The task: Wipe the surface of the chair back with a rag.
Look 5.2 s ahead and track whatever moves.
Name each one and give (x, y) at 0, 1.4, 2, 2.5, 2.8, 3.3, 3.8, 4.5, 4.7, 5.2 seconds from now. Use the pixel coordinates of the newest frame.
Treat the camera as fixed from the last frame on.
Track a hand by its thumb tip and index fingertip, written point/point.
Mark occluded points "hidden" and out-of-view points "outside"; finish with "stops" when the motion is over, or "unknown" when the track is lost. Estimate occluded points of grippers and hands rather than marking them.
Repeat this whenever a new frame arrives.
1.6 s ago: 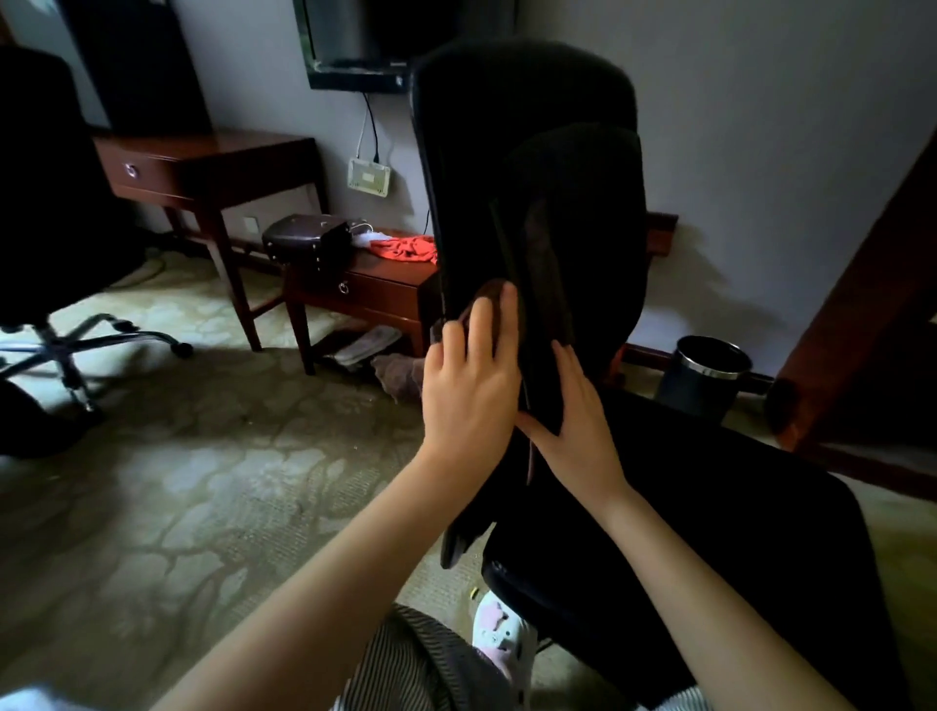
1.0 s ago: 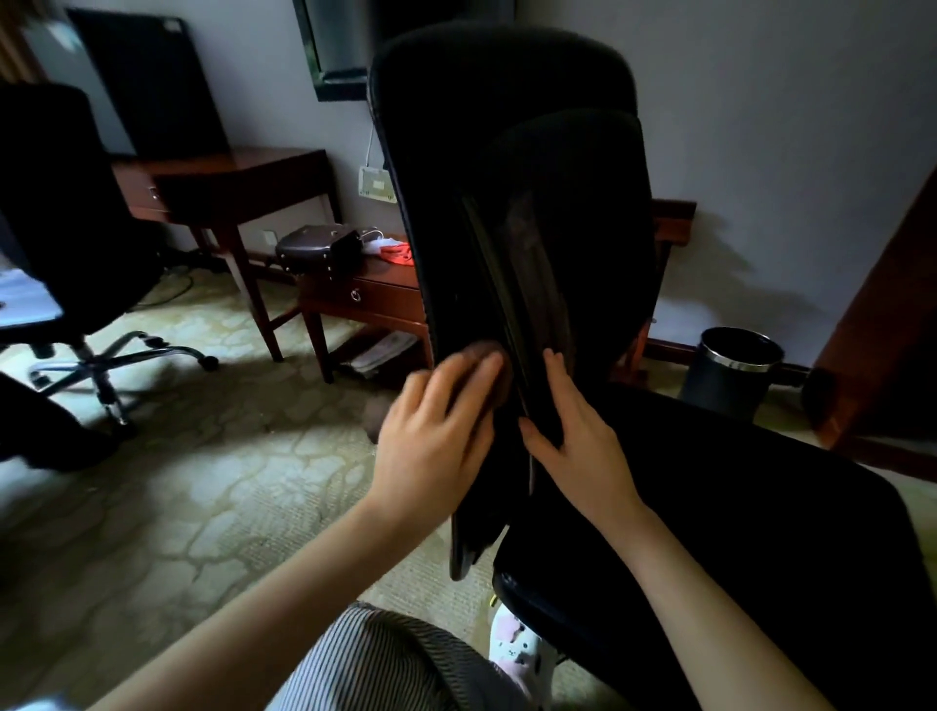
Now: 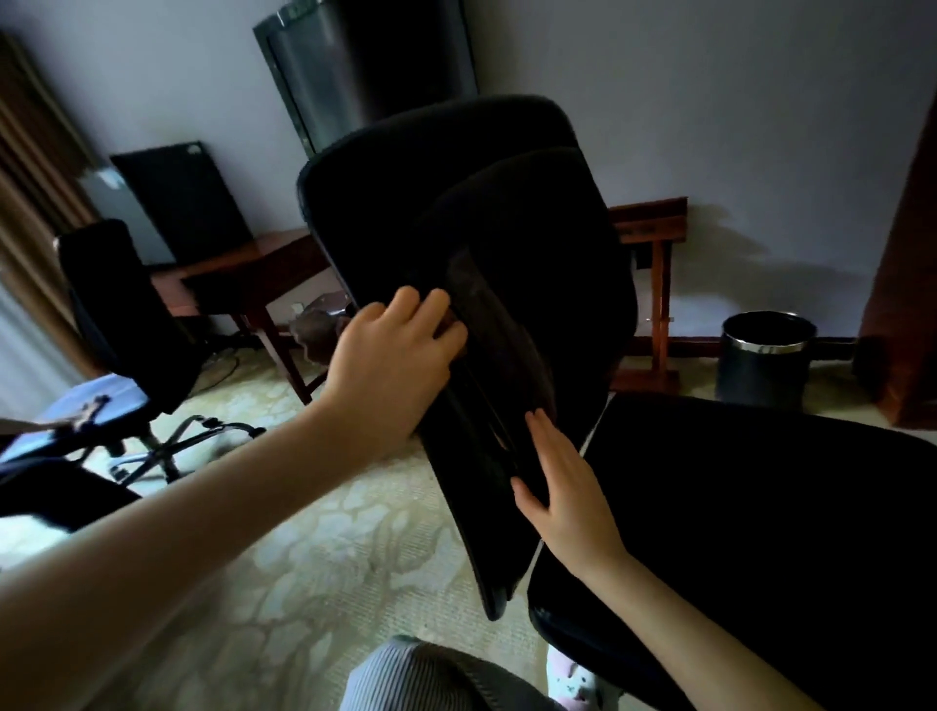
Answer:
brown rag: (318, 331) (432, 336) (403, 217) (475, 330) (473, 263) (509, 378) (518, 341) (543, 390) (564, 373) (567, 422)
black office chair: (520, 367) (515, 351) (513, 342) (510, 339) (502, 339) (502, 340) (502, 336) (526, 352) (537, 348) (536, 371)
left hand: (421, 373)/(436, 339) (528, 409)/(548, 375) (504, 241)/(488, 221) (547, 433)/(575, 412) (555, 320)/(564, 294) (575, 466)/(584, 450) (586, 417)/(596, 402) (574, 498)/(588, 495) (584, 451)/(617, 432) (568, 484)/(571, 469)
right hand: (510, 475)/(528, 412) (509, 485)/(537, 399) (521, 491)/(540, 402) (504, 496)/(555, 421) (499, 515)/(570, 437) (502, 522)/(545, 449) (506, 543)/(550, 490) (506, 535)/(548, 494) (502, 532)/(552, 494) (504, 532)/(565, 524)

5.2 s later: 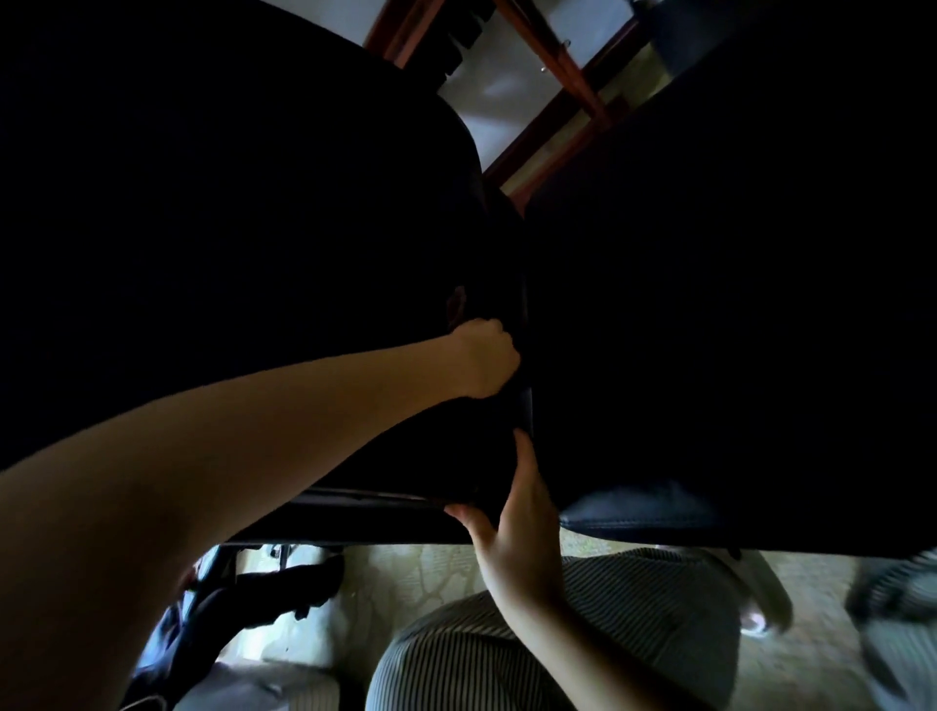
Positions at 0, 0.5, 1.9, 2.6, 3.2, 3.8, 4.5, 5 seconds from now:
brown rag: (458, 305) (422, 355) (145, 376) (433, 579) (271, 468) (301, 543) (372, 488) (491, 523)
black office chair: (359, 293) (352, 302) (193, 338) (283, 345) (236, 384) (231, 397) (289, 388) (339, 368)
left hand: (505, 371)/(506, 347) (496, 429)/(508, 405) (203, 425)/(139, 384) (517, 526)/(487, 479) (302, 482)/(271, 465) (347, 564)/(307, 538) (403, 489)/(369, 474) (511, 529)/(467, 503)
right hand: (438, 504)/(513, 429) (434, 499)/(524, 395) (391, 467)/(283, 417) (398, 447)/(312, 414) (368, 448)/(285, 420) (398, 474)/(298, 436) (415, 472)/(303, 431) (442, 481)/(331, 435)

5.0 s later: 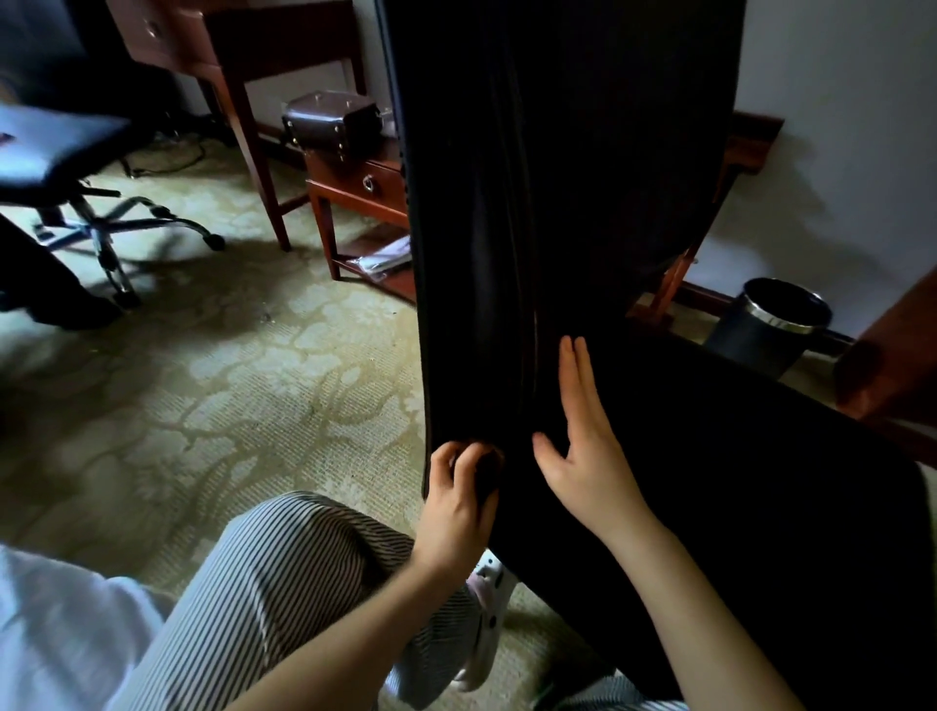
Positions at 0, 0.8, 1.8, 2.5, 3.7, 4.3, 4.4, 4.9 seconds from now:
brown rag: (486, 472) (424, 219) hidden (467, 473) hidden hidden hidden hidden
black office chair: (556, 293) (555, 239) (519, 366) (538, 382) hidden hidden hidden hidden
left hand: (495, 488)/(484, 444) (460, 265)/(412, 137) unknown
right hand: (529, 425)/(562, 338) (551, 343)/(564, 242) (553, 370)/(566, 185) (589, 448)/(592, 268) unknown

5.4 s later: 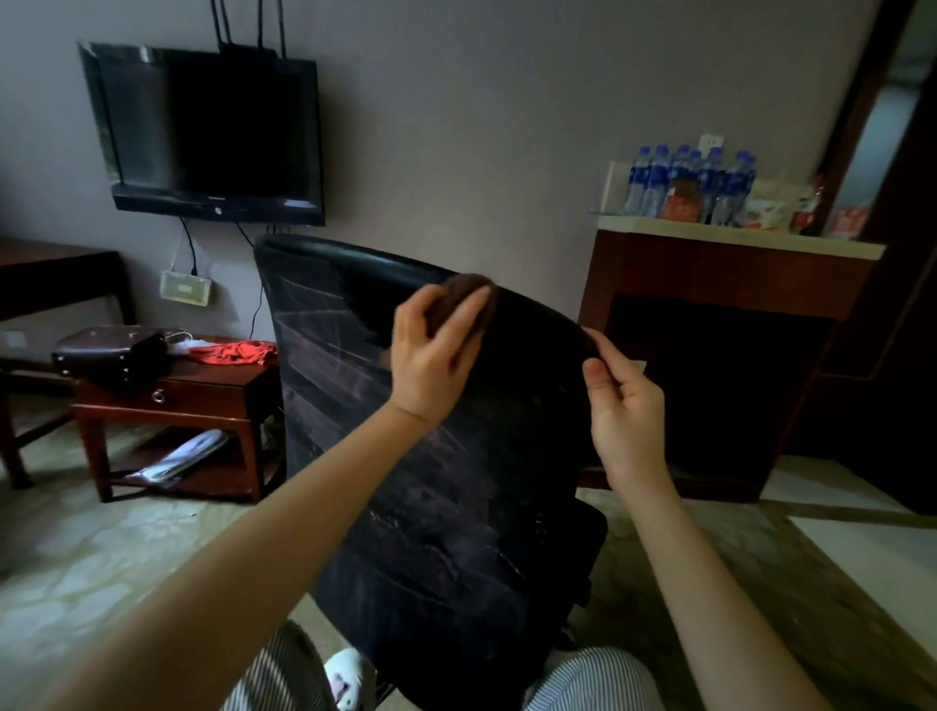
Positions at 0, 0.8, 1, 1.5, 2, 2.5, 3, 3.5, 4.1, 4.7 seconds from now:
brown rag: (458, 299) (539, 388) (524, 442) (515, 361) (496, 480) (525, 347) (488, 455) (500, 376) (464, 358) (475, 345)
black office chair: (436, 462) (434, 454) (435, 454) (439, 450) (441, 444) (461, 443) (471, 443) (479, 451) (480, 463) (484, 466)
left hand: (469, 315)/(471, 284) (562, 408)/(588, 391) (549, 468)/(571, 450) (532, 372)/(567, 362) (501, 483)/(537, 483) (540, 352)/(576, 345) (502, 459)/(538, 459) (504, 382)/(541, 371) (483, 374)/(526, 361) (493, 361)/(528, 337)
right hand: (586, 357)/(582, 325) (636, 355)/(560, 334) (640, 359)/(565, 332) (569, 385)/(567, 334) (583, 430)/(632, 376) (568, 454)/(592, 397) (573, 466)/(591, 405) (572, 474)/(594, 408) (537, 497)/(559, 420) (542, 422)/(570, 355)

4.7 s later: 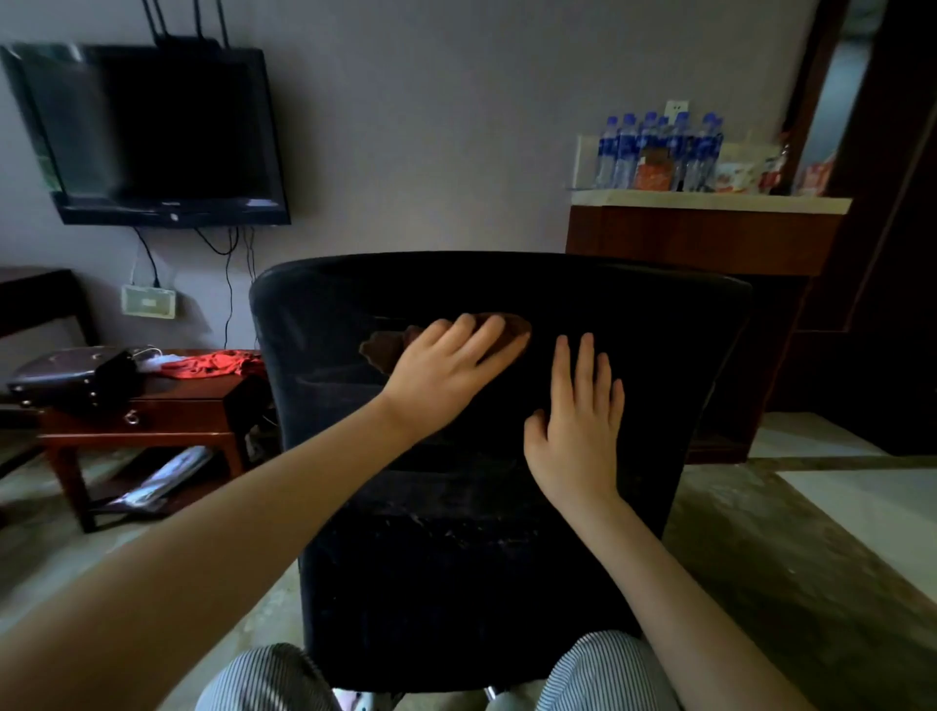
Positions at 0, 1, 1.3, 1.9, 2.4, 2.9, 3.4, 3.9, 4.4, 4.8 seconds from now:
brown rag: (461, 336) (460, 255) (441, 389) (393, 292) (399, 414) (336, 304) (347, 417) (336, 444) (373, 430) (390, 526)
black office chair: (483, 462) (493, 461) (502, 463) (494, 455) (504, 462) (510, 458) (500, 461) (488, 455) (482, 434) (485, 427)
left hand: (482, 350)/(516, 322) (475, 271)/(498, 235) (465, 399)/(504, 374) (415, 305)/(453, 280) (414, 421)/(455, 396) (353, 319)/(398, 294) (355, 425)/(370, 401) (355, 459)/(372, 430) (392, 432)/(408, 410) (421, 531)/(438, 505)
right hand: (539, 409)/(562, 337) (565, 392)/(586, 328) (573, 369)/(592, 310) (536, 384)/(552, 304) (537, 379)/(573, 312) (463, 393)/(492, 335) (471, 394)/(498, 334) (470, 399)/(498, 337) (490, 410)/(494, 351) (484, 452)/(472, 394)

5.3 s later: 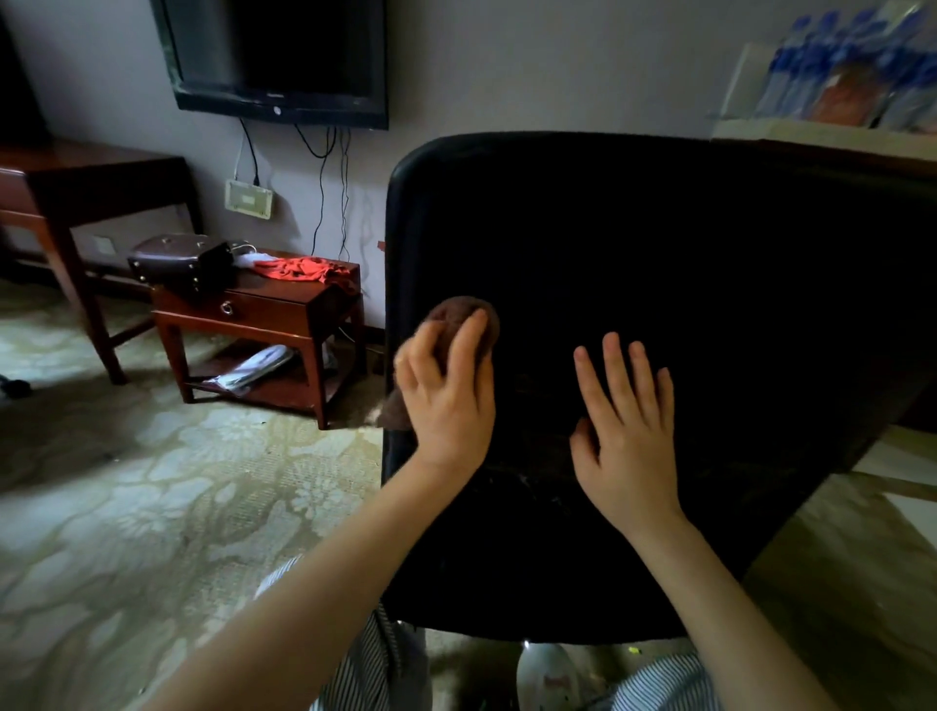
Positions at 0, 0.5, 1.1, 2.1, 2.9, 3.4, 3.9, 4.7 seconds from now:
brown rag: (451, 334) (468, 416) (406, 299) (463, 278) (525, 444) (475, 386) (425, 386) (415, 457)
black office chair: (593, 381) (590, 381) (559, 379) (559, 378) (533, 378) (460, 364) (412, 360) (414, 354)
left hand: (477, 342)/(476, 317) (478, 426)/(518, 414) (419, 306)/(401, 286) (475, 294)/(453, 267) (545, 465)/(540, 422) (488, 406)/(472, 360) (425, 408)/(421, 368) (423, 464)/(420, 438)
right hand: (585, 415)/(587, 339) (623, 440)/(599, 375) (662, 443)/(630, 384) (786, 426)/(693, 406) (720, 394)/(659, 369) (535, 368)/(490, 336) (454, 350)/(437, 329) (463, 361)/(440, 348)

